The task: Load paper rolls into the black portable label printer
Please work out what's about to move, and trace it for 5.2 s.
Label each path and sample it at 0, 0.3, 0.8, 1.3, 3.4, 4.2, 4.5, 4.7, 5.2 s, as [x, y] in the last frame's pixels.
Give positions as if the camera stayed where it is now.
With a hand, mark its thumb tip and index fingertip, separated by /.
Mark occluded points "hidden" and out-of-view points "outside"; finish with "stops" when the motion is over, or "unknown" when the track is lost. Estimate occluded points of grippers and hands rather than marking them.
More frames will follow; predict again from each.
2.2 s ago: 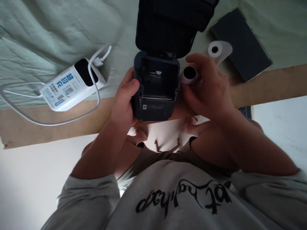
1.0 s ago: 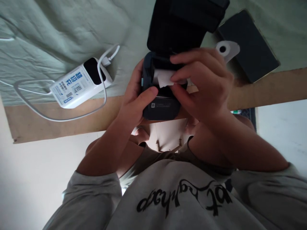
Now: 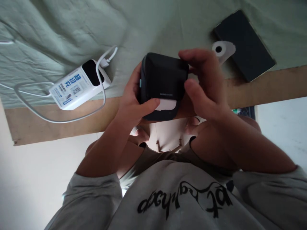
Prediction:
black portable label printer: [163, 86] [162, 87] [162, 86] [163, 87] [163, 93] [164, 91] [161, 89] stops
paper roll with wide black core: hidden hidden hidden hidden [168, 91] [182, 85] [203, 78] [217, 73] [199, 75]
right hand: [187, 86]/[182, 60] [174, 93]/[173, 58] [173, 93]/[172, 60] [175, 91]/[171, 61] [175, 81]/[173, 76] [189, 98]/[188, 67] unknown

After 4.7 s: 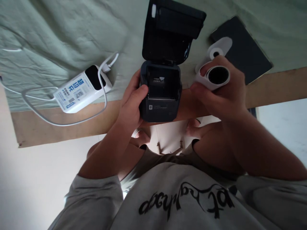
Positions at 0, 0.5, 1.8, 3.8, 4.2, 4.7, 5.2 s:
paper roll with wide black core: [214, 77] [196, 79] [194, 81] stops
paper roll with narrow core: [213, 55] [213, 55] [216, 58] [168, 78] [161, 87] [163, 94] hidden
left hand: [145, 82]/[153, 74] [145, 82]/[153, 73] [146, 83]/[155, 75] [146, 83]/[155, 76] [146, 83]/[154, 74] [159, 102]/[146, 65] [159, 114]/[144, 63]
right hand: [190, 86]/[199, 82] [185, 93]/[192, 72] [210, 74]/[207, 52] [174, 90]/[157, 67] [170, 91]/[170, 92] [182, 96]/[184, 91] [215, 76]/[211, 61]

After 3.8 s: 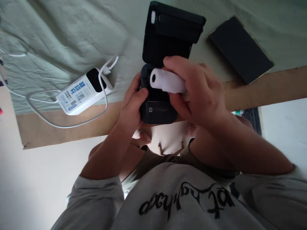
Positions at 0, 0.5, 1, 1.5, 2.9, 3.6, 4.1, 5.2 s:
paper roll with narrow core: [167, 80] [160, 89] [163, 95] hidden hidden hidden hidden [161, 92]
left hand: [145, 85]/[154, 78] [145, 86]/[153, 76] [158, 104]/[145, 67] [159, 115]/[143, 66] [156, 95]/[151, 76] [155, 95]/[149, 78] [136, 80]/[147, 79] [139, 84]/[148, 81]
right hand: [173, 92]/[156, 70] [170, 92]/[169, 94] [181, 98]/[183, 92] [213, 78]/[209, 63] [166, 97]/[182, 118] [167, 100]/[181, 119] [171, 98]/[180, 118] [179, 78]/[172, 79]

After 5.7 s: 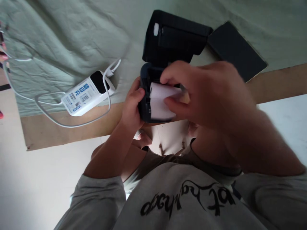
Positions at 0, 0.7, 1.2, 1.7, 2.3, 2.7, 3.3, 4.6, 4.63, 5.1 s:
paper roll with wide black core: [192, 83] [192, 83] [191, 86] [190, 87] [189, 85] [191, 86] [176, 87] [165, 94] [165, 94] hidden
paper roll with narrow core: [165, 95] [206, 60] [211, 60] stops
left hand: [143, 86]/[151, 82] [142, 85]/[152, 80] [142, 83]/[153, 79] [143, 84]/[153, 80] [143, 84]/[152, 79] [143, 84]/[152, 80] [155, 93]/[153, 74] [161, 107]/[150, 75] [161, 107]/[150, 76] [154, 96]/[150, 74]
right hand: [169, 100]/[167, 83] [198, 77]/[204, 53] [188, 96]/[186, 77] [189, 98]/[183, 82] [188, 97]/[184, 76] [190, 98]/[183, 74] [184, 97]/[181, 79] unknown

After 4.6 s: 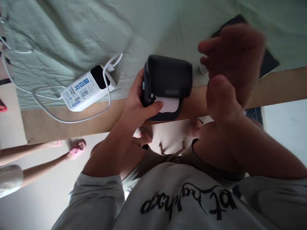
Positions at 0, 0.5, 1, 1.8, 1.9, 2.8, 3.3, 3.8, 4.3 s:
paper roll with wide black core: [167, 91] hidden hidden [168, 90] [167, 87] [192, 81] [206, 82] [202, 77] [202, 77]
left hand: [162, 104]/[152, 71] [156, 92]/[152, 69] [139, 74]/[149, 73] [144, 77]/[154, 74] [145, 79]/[156, 72] unknown
right hand: [206, 84]/[206, 42] [173, 98]/[174, 59] unknown

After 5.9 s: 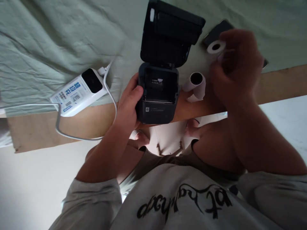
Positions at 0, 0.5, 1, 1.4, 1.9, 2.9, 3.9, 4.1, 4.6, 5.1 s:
paper roll with narrow core: [216, 51] [167, 79] [157, 95] [160, 97] hidden hidden hidden hidden hidden hidden
left hand: [139, 83]/[150, 79] [147, 89]/[151, 76] [149, 103]/[148, 74] [158, 114]/[144, 70] [155, 102]/[144, 78] [157, 102]/[146, 77] [153, 104]/[142, 78] [143, 98]/[145, 75] [133, 79]/[146, 80] [131, 77]/[142, 84]
right hand: [217, 69]/[217, 40] [173, 89]/[166, 75] [162, 111]/[166, 109] [200, 79]/[213, 9] [215, 66]/[239, 23] unknown

